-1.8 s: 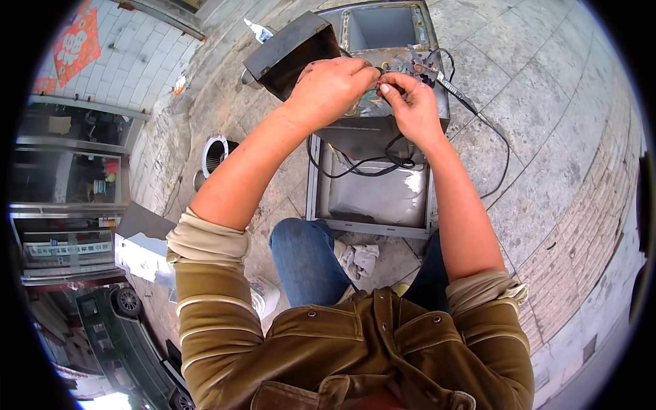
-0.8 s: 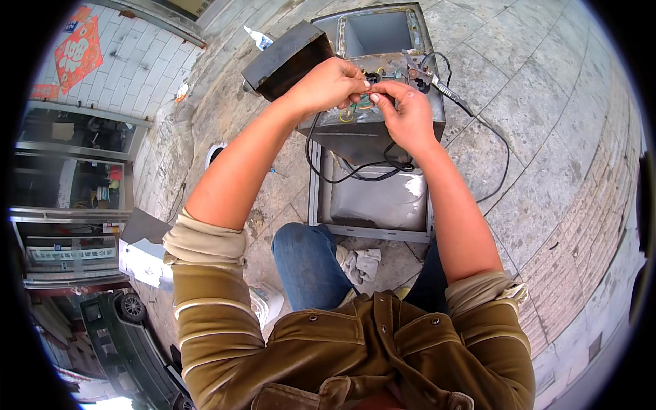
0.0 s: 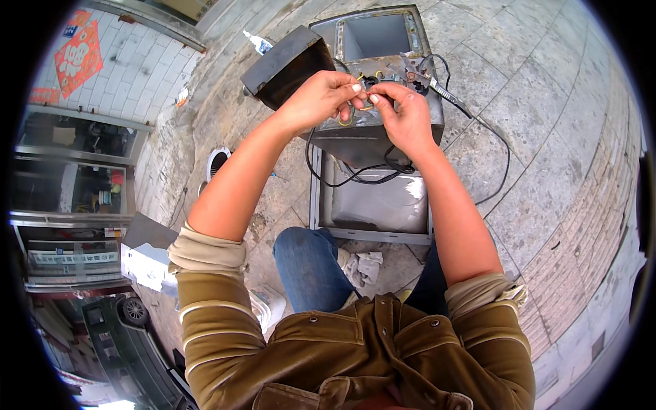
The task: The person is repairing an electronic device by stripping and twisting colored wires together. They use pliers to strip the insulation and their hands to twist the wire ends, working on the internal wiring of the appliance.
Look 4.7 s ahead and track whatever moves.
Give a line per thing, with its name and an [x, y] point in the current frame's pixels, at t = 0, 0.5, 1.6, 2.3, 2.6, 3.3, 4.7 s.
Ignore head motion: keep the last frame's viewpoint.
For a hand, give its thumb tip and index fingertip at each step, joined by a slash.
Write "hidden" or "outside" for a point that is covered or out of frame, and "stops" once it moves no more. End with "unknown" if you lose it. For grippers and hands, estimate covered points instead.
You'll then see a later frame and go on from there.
wire stripping pliers: [430, 84] [430, 84] [430, 84] [430, 84] [430, 84] [430, 84] [426, 110]
left hand: [361, 91]/[360, 98] [363, 91]/[361, 95] [329, 113]/[333, 106] [336, 95]/[338, 87] [364, 80]/[371, 73] [389, 91]/[391, 83] [389, 104]/[389, 94]
right hand: [373, 98]/[373, 93] [371, 100]/[371, 94] [380, 93]/[379, 86] [382, 91]/[378, 85] [379, 92]/[376, 84] [392, 89]/[392, 79] [433, 94]/[449, 80]

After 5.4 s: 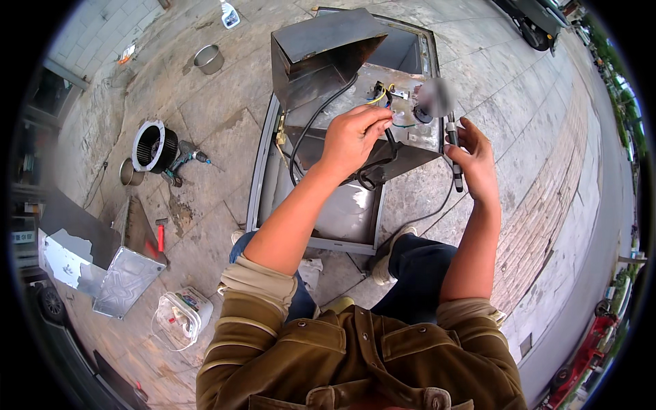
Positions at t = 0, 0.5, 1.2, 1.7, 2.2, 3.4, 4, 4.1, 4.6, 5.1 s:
wire stripping pliers: [452, 141] [414, 126] [407, 128] [402, 133] [422, 113] hidden [419, 126] stops
black power cord: [371, 172] [371, 172] [371, 172] [371, 172] [371, 172] [371, 172] [308, 246] [304, 238] [333, 189] [350, 219]
left hand: [387, 123]/[388, 115] [388, 122]/[388, 115] [388, 125]/[389, 124] [387, 126]/[389, 123] [393, 130]/[399, 107] [195, 304]/[176, 299] [274, 239]/[275, 219] [279, 229]/[281, 212] [263, 202]/[256, 183] [184, 274]/[172, 259]
right hand: [447, 145]/[458, 122] [407, 150]/[398, 137] [395, 145]/[392, 140] [388, 151]/[389, 143] [403, 129]/[419, 114] [346, 179]/[350, 156] [349, 207]/[343, 192] [350, 222]/[344, 208] [343, 237]/[342, 229] [387, 228]/[379, 211]

